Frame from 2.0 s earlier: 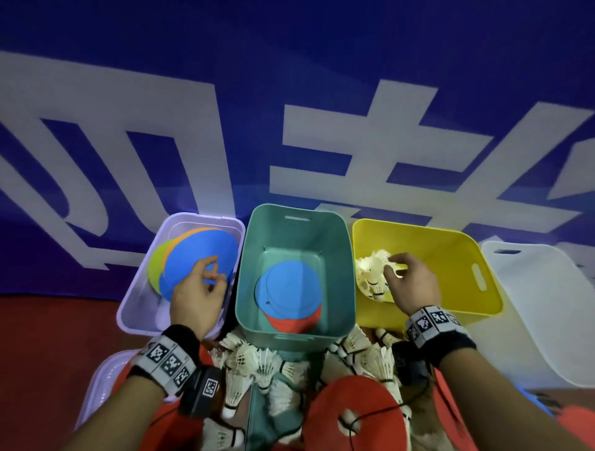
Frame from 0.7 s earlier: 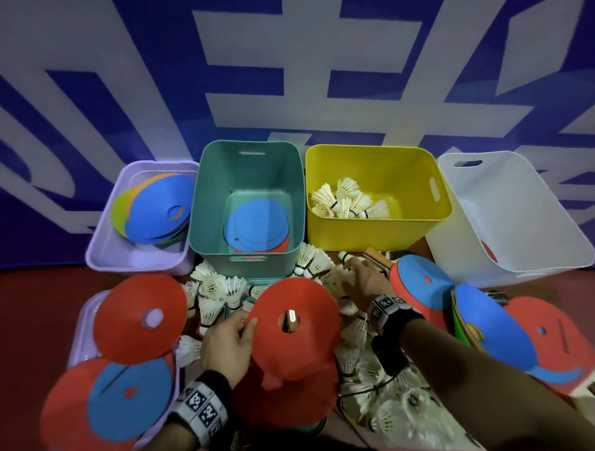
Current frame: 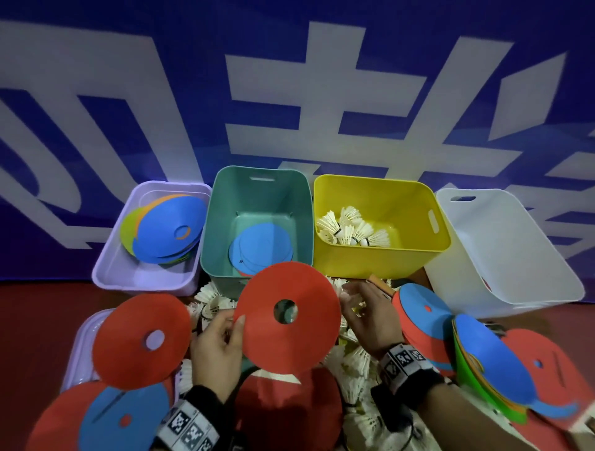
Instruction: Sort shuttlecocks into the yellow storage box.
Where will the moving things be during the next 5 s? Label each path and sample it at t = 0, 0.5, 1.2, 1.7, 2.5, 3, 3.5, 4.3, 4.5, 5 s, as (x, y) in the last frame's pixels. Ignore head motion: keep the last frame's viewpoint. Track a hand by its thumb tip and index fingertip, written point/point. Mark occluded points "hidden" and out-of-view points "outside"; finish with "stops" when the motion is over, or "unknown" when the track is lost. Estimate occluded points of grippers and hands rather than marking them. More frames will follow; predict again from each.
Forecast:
red saucer cone: (287, 317) (218, 220) (159, 206) (160, 224) stops
red table tennis paddle: (274, 407) (274, 407) (274, 407) (274, 407) (274, 407) (280, 417) (271, 387) (340, 357) (378, 332) (404, 305)
white shuttlecock: (354, 299) (333, 222) (345, 202) (338, 221) hidden hidden hidden hidden hidden hidden
left hand: (241, 319)/(242, 316) (164, 242)/(162, 230) (142, 225)/(113, 202) (158, 253)/(138, 228) (286, 388)/(272, 357) (284, 391)/(271, 369) (271, 364)/(266, 360) (326, 322)/(322, 315) (306, 333)/(320, 325) (351, 349)/(339, 333)
right hand: (342, 300)/(344, 292) (327, 230)/(336, 213) (338, 207)/(349, 192) (328, 228)/(337, 213) (315, 351)/(319, 338) (308, 334)/(302, 304) (316, 335)/(321, 309) (336, 328)/(338, 310) (370, 304)/(369, 293) (409, 278)/(410, 259)

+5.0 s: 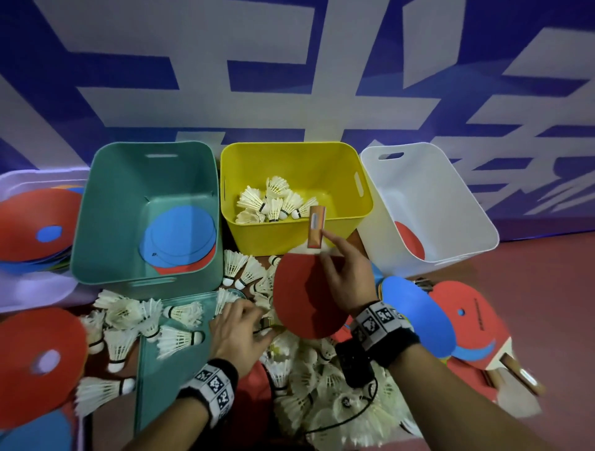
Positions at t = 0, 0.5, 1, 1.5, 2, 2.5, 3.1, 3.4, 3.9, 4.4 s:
red table tennis paddle: (311, 286) (341, 284) (372, 215) (414, 212) (408, 226) stops
red table tennis paddle: (249, 395) (249, 395) (249, 395) (249, 395) (249, 395) (249, 395) (249, 395) (249, 395) (230, 395) (241, 337)
white shuttlecock: (265, 321) (277, 298) (286, 192) (294, 196) hidden hidden hidden hidden hidden hidden
white shuttlecock: hidden hidden hidden hidden hidden hidden (253, 342) (253, 342) (250, 322) (280, 274)
left hand: (276, 334)/(264, 318) (286, 310)/(272, 280) (297, 203)/(286, 180) (307, 199)/(299, 190) (313, 206)/(309, 199) (265, 305)/(264, 296) (252, 364)/(244, 344) (239, 373)/(218, 353) (232, 365)/(217, 364) (231, 309)/(229, 314)
right hand: (323, 253)/(324, 231) (353, 252)/(353, 229) (398, 184)/(402, 165) (434, 184)/(424, 171) (401, 192)/(396, 185) (321, 284)/(317, 279) (278, 342)/(273, 321) (248, 354)/(254, 321) (253, 340)/(256, 310) (278, 284)/(281, 270)

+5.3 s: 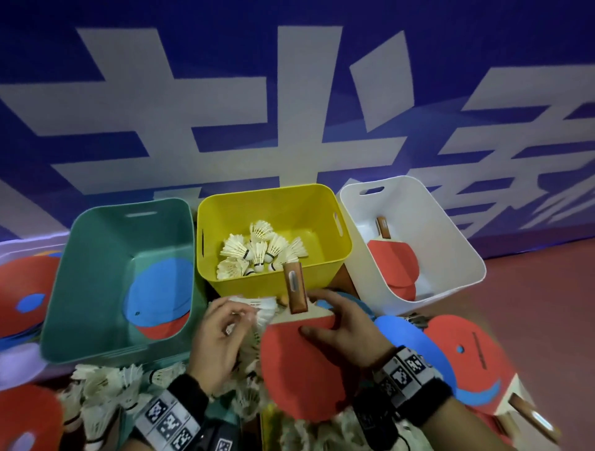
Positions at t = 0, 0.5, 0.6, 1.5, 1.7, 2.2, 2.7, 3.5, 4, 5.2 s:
red table tennis paddle: (307, 358) (409, 228) (415, 226) (396, 264) stops
flat red marker disc: (336, 354) (336, 354) (336, 354) (336, 354) (336, 354) (336, 354) (333, 356) (213, 353) (132, 317) (122, 318)
blue saucer cone: (418, 349) (418, 349) (418, 349) (418, 349) (418, 349) (412, 356) (389, 344) (267, 310) (171, 297) (1, 289)
white shuttlecock: (257, 311) (262, 229) (261, 230) (270, 248) (270, 248) (270, 248) (270, 248) hidden hidden hidden
left hand: (254, 314)/(257, 317) (254, 231)/(250, 220) (256, 235)/(249, 229) (261, 256)/(258, 250) (256, 310)/(256, 302) (312, 364)/(307, 353) (314, 357)/(306, 344) (180, 354)/(177, 353) (59, 327)/(51, 331) (1, 389)/(16, 383)
right hand: (302, 329)/(304, 294) (427, 208)/(438, 189) (429, 204)/(437, 186) (391, 236)/(391, 226) (365, 270)/(362, 263) (363, 366)/(371, 336) (367, 350)/(365, 349) (274, 344)/(267, 330) (159, 338)/(140, 325) outside

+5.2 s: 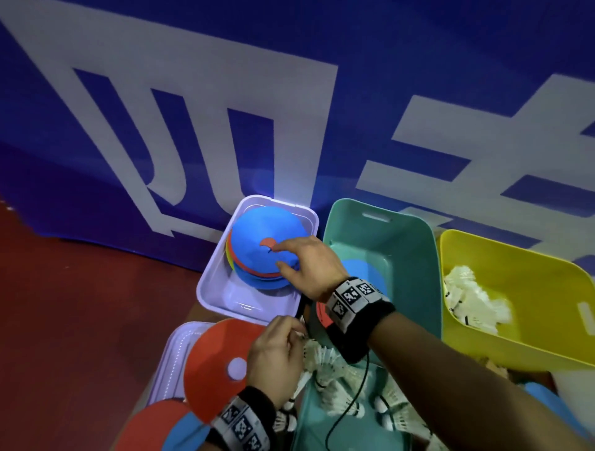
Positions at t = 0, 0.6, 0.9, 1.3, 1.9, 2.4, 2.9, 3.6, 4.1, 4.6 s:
white shuttlecock: (330, 369) (330, 369) (330, 369) (337, 373) (358, 393) (464, 381) (533, 307) (529, 327) hidden hidden
white shuttlecock: hidden hidden (409, 422) (409, 422) (405, 413) (499, 385) (544, 311) (513, 317) stops
white shuttlecock: (341, 401) (341, 401) (341, 401) (341, 401) (341, 401) (341, 401) (341, 401) (341, 401) (341, 401) (358, 414)
white shuttlecock: hidden hidden (422, 420) (422, 420) (422, 420) (422, 420) (422, 420) (422, 420) (422, 420) (416, 442)
left hand: (295, 337)/(304, 337) (317, 396)/(322, 375) (323, 404)/(331, 365) (330, 400)/(331, 396) (349, 425)/(352, 417) (454, 404)/(455, 404) (528, 321)/(518, 316) (477, 363)/(478, 343) (364, 417)/(362, 395) (356, 420)/(353, 406)
right hand: (281, 264)/(275, 251) (379, 406)/(372, 391) (416, 440)/(420, 409) (417, 423)/(429, 390) (408, 408)/(411, 410) (552, 429)/(556, 431) outside (525, 396)/(522, 389) (413, 425)/(413, 397) (409, 433)/(404, 409)

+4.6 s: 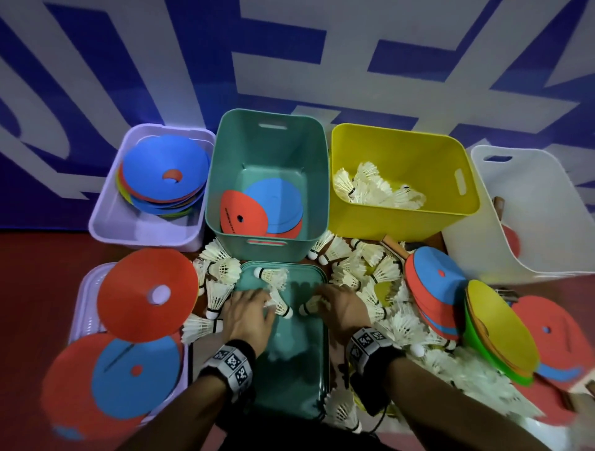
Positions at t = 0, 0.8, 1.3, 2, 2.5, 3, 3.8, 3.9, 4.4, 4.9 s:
white shuttlecock: (277, 303) (340, 240) (381, 176) (390, 188) hidden hidden hidden hidden hidden hidden
white shuttlecock: (314, 305) (388, 241) (434, 183) (421, 194) hidden hidden hidden hidden hidden hidden
white shuttlecock: hidden hidden hidden hidden (354, 312) (349, 312) (353, 265) (364, 256) (387, 171) (405, 180)
white shuttlecock: hidden hidden hidden hidden (375, 309) (367, 313) (363, 288) (375, 276) (434, 187) (433, 190)
left hand: (272, 306)/(270, 297) (345, 251)/(338, 253) (384, 179)/(379, 181) (378, 195)/(380, 184) (352, 294)/(353, 285) (347, 321)/(345, 306) (352, 287)/(348, 286) (358, 274)/(355, 271) (384, 186)/(377, 186) (404, 184)/(396, 163)
right hand: (318, 305)/(314, 288) (384, 254)/(384, 229) (437, 189)/(439, 170) (425, 201)/(428, 185) (370, 315)/(369, 297) (368, 322)/(365, 296) (361, 299)/(372, 282) (367, 284)/(380, 266) (430, 195)/(451, 182) (440, 181)/(466, 170)

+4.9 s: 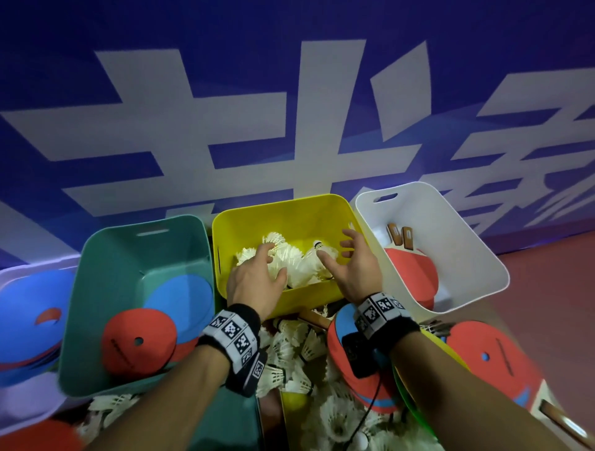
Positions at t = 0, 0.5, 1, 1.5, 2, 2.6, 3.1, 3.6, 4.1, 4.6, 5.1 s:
white shuttlecock: hidden hidden hidden outside outside (317, 450) (273, 388) (256, 279) (270, 274) stops
white shuttlecock: hidden hidden hidden (323, 426) (323, 417) (331, 394) (315, 359) (317, 267) (320, 245) (315, 260) (315, 260)
white shuttlecock: hidden hidden hidden hidden hidden outside (274, 444) stops
left hand: (286, 266)/(274, 244) (246, 342)/(244, 319) outside outside/(311, 443) outside outside (257, 395)/(259, 392) (235, 289)/(235, 281) (259, 250)/(246, 231) (255, 331)/(253, 314) (265, 395)/(244, 368)
right hand: (320, 251)/(344, 231) (290, 340)/(303, 318) (308, 407)/(313, 386) outside/(321, 399) (327, 443)/(321, 393) (326, 416)/(323, 375) (306, 379)/(312, 343) (309, 280)/(322, 253) (308, 253)/(325, 224) (301, 323)/(307, 295) (293, 394)/(292, 357)

